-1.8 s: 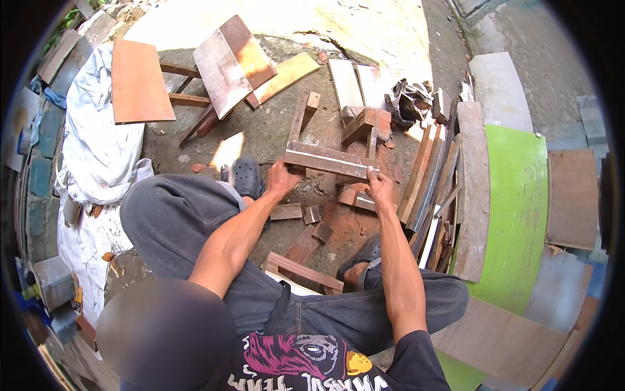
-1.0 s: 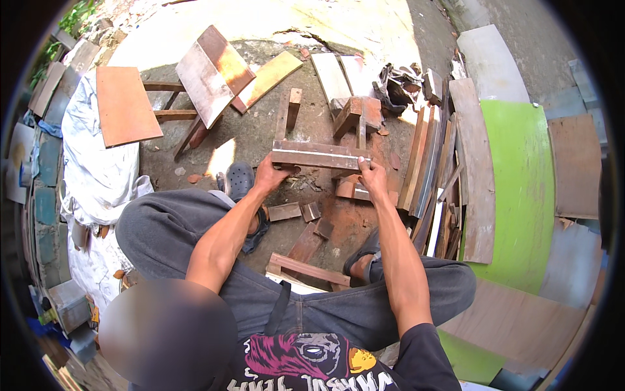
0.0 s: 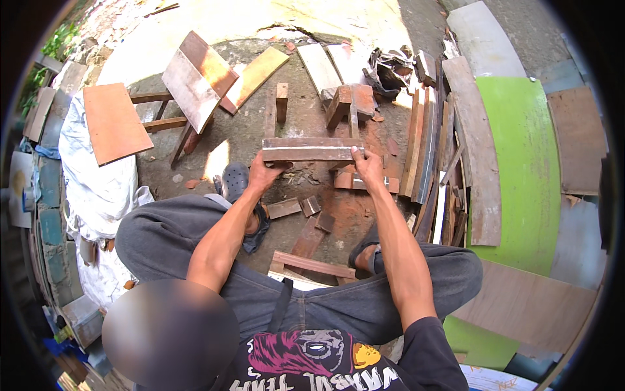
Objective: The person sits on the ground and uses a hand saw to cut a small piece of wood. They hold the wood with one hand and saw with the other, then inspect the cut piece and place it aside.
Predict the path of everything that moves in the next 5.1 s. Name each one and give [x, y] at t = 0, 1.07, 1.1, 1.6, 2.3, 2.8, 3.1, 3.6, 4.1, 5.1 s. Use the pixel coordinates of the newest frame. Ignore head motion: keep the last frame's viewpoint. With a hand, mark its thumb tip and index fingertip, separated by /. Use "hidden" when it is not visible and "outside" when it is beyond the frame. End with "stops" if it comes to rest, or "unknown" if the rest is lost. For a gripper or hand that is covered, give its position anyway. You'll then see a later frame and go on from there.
left hand: [288, 165]/[277, 151] [282, 169]/[287, 137] [282, 168]/[287, 136] [283, 167]/[283, 138] [281, 167]/[283, 139] [280, 166]/[280, 140] [274, 163]/[277, 140] [274, 164]/[276, 141] [283, 131]/[270, 122] [274, 143]/[266, 153]

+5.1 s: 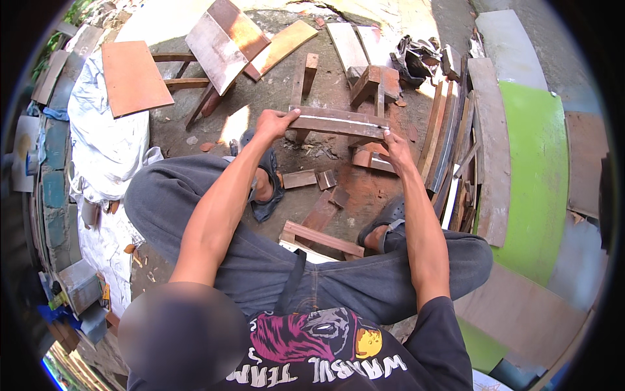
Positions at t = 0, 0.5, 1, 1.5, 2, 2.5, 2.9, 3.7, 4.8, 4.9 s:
left hand: [299, 111]/[288, 121] [297, 107]/[274, 106] [312, 87]/[321, 90] [387, 88]/[370, 84] [385, 109]/[390, 75] unknown
right hand: [385, 129]/[379, 132] [386, 135]/[385, 135] [443, 152]/[451, 148] [434, 144]/[437, 144] [414, 91]/[409, 85] [402, 81]/[399, 80] [398, 81]/[396, 81] [409, 85]/[407, 82] [402, 83]/[406, 85] [398, 77]/[402, 79]

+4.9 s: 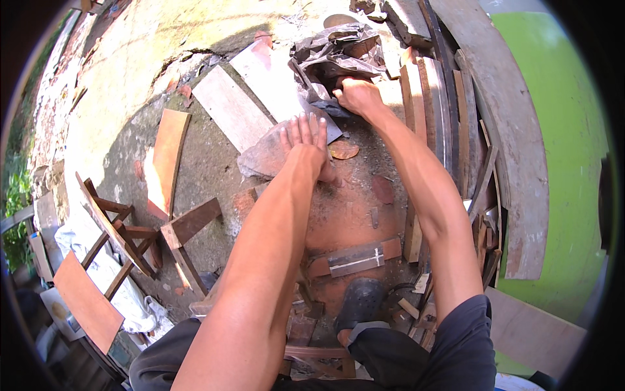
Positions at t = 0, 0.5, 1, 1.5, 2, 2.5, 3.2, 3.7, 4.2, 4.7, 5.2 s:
black plastic bag: [340, 55] [346, 57] [346, 71] [344, 77] [388, 76] [414, 108] stops
small metal nail: hidden hidden hidden hidden hidden hidden hidden hidden [331, 59] [385, 149] [332, 263]
right hand: [337, 94]/[344, 89] [348, 95]/[342, 88] [332, 115]/[332, 94] [338, 88]/[324, 59] [403, 65]/[402, 50] [352, 93]/[354, 83] [325, 76]/[327, 73] [335, 68]/[335, 67] [337, 64]/[331, 68] [398, 149]/[385, 146] [326, 259]/[325, 244]

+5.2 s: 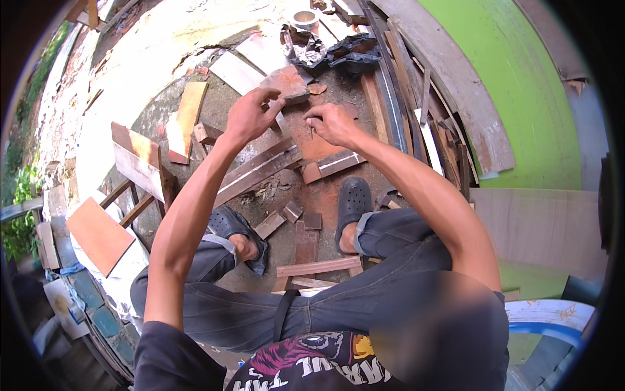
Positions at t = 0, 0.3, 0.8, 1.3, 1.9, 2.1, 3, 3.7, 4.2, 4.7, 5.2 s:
wooden slat with white line: [254, 170] [266, 162] [242, 176] [246, 174] [246, 172] [248, 173] [241, 176] [240, 176] [243, 175] [243, 176] [232, 178]
left hand: [283, 104]/[277, 96] [276, 167]/[265, 126] [285, 168]/[276, 135] [286, 166]/[281, 133] [289, 162]/[283, 131] [290, 163]/[284, 132] [283, 168]/[278, 132] [288, 168]/[277, 134] [294, 164]/[275, 141] [290, 164]/[276, 142] [281, 171]/[279, 133]
right hand: [306, 123]/[305, 118] [298, 146]/[299, 140] [294, 159]/[292, 155] [305, 157]/[304, 152] [301, 160]/[298, 156] [301, 162]/[300, 158] [294, 145]/[294, 136] stops

